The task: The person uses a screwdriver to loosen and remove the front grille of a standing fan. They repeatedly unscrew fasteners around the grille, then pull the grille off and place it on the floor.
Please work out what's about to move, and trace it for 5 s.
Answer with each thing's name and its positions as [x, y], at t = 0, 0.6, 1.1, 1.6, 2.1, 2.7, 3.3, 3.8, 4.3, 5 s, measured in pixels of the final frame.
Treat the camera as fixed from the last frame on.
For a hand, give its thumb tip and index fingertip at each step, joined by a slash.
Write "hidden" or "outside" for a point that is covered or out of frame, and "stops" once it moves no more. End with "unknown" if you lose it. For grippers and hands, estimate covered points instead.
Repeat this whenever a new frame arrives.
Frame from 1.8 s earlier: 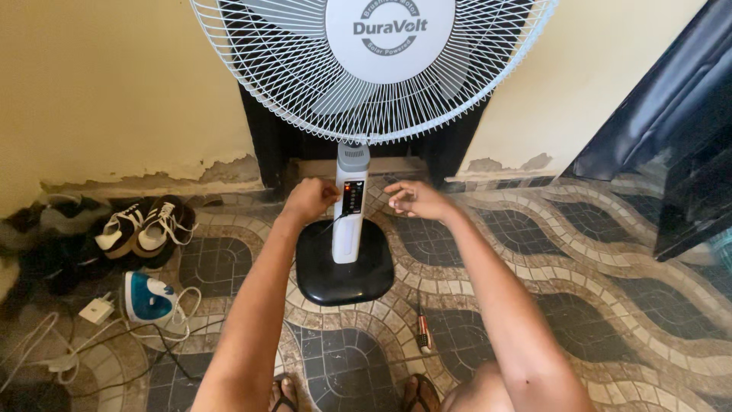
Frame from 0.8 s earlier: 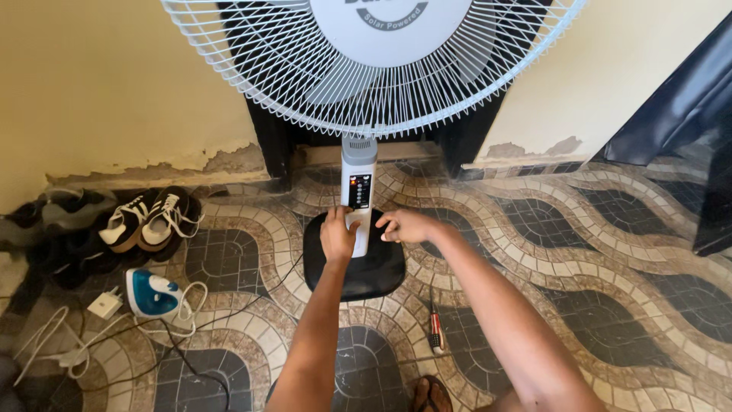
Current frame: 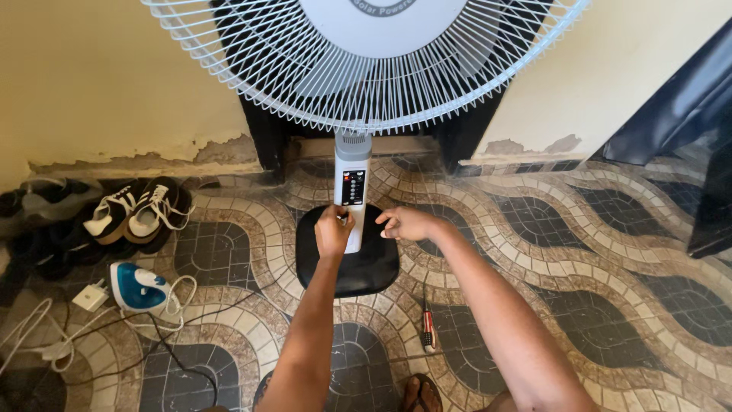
red and white handled screwdriver: [427, 322] [427, 322] [427, 322] [427, 322] [435, 323] [422, 263] [440, 186] [440, 171] [446, 161] [527, 96]
thin black power cable: [212, 315] [163, 344] [198, 330] stops
left hand: [351, 213]/[342, 211] [254, 277]/[251, 267] [333, 241]/[337, 227] [379, 288]/[378, 289] [356, 300]/[357, 302] [338, 282]/[336, 283] [348, 189]/[351, 181] [349, 166]/[349, 152] [353, 148]/[352, 130] [282, 86]/[261, 56]
right hand: [383, 237]/[377, 222] [369, 263]/[359, 247] [379, 266]/[370, 248] [422, 258]/[420, 248] [433, 311]/[442, 309] [417, 271]/[422, 261] [442, 193]/[448, 172] [441, 175]/[444, 157] [451, 168]/[450, 155] [493, 87]/[485, 66]

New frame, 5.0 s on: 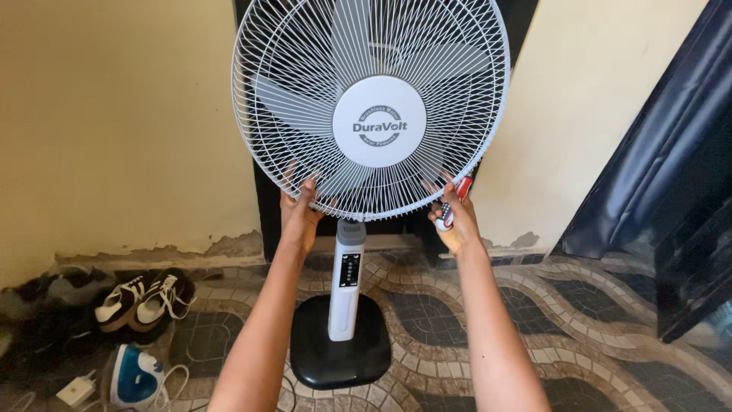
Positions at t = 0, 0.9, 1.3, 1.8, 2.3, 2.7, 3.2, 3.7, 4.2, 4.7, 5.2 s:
red and white handled screwdriver: [463, 189] [422, 242] [410, 229] [410, 228] [408, 230] [406, 237] [408, 235] [406, 232] [411, 227] stops
left hand: [310, 183]/[293, 165] [350, 237]/[346, 221] [355, 223]/[359, 218] [359, 225]/[364, 224] [358, 224]/[361, 222] [354, 225]/[360, 221] stops
right hand: [449, 185]/[443, 173] [423, 257]/[423, 245] [415, 240]/[414, 225] [415, 239]/[412, 225] [410, 245]/[424, 236] [412, 248]/[422, 243] [417, 245]/[427, 238] [419, 237]/[426, 230] [421, 239]/[430, 224] [424, 239]/[433, 233] [424, 239]/[435, 225]

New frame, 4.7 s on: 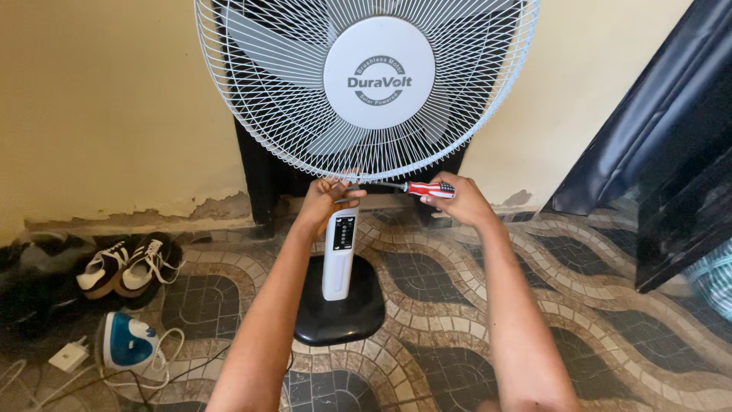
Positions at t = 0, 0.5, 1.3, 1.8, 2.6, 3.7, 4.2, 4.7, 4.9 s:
right hand: [424, 200]/[432, 193] [423, 200]/[435, 185] [420, 193]/[433, 181] [425, 201]/[426, 186] [417, 198]/[420, 183] [421, 190]/[419, 180] [421, 191]/[428, 174] [420, 195]/[422, 177] [420, 194]/[423, 180]

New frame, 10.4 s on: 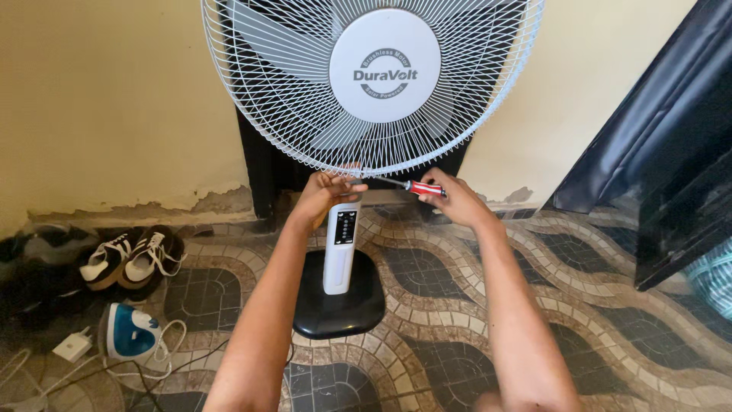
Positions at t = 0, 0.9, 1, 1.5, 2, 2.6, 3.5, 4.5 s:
red and white handled screwdriver: [413, 187] [414, 181] [415, 181] [418, 181] [417, 181] [416, 180] [438, 192] [500, 135]
left hand: [347, 183]/[352, 180] [349, 183]/[355, 179] [349, 183]/[355, 179] [350, 181]/[355, 179] [350, 183]/[355, 178] [349, 181]/[354, 177] [320, 162]/[324, 148] [284, 106]/[241, 97]
right hand: [422, 197]/[426, 185] [426, 194]/[429, 178] [428, 193]/[430, 179] [428, 194]/[434, 178] [428, 196]/[435, 176] [426, 193]/[436, 172] [442, 207]/[443, 198] [471, 133]/[477, 124]

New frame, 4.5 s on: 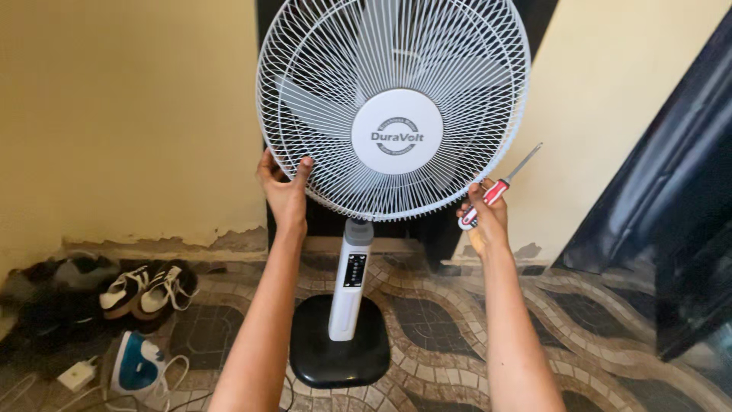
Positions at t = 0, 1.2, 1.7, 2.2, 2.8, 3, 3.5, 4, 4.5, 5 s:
red and white handled screwdriver: [498, 191] [425, 237] [422, 238] [423, 237] [423, 236] [424, 233] stops
left hand: [308, 159]/[273, 149] [367, 228]/[371, 227] stops
right hand: [472, 188]/[477, 181] [437, 250]/[429, 234] [432, 249]/[424, 233] [433, 250]/[430, 237] [438, 253]/[439, 238] [434, 249]/[440, 232] [434, 245]/[441, 229] [437, 245]/[440, 231] [436, 238]/[443, 223] [436, 240]/[441, 223]

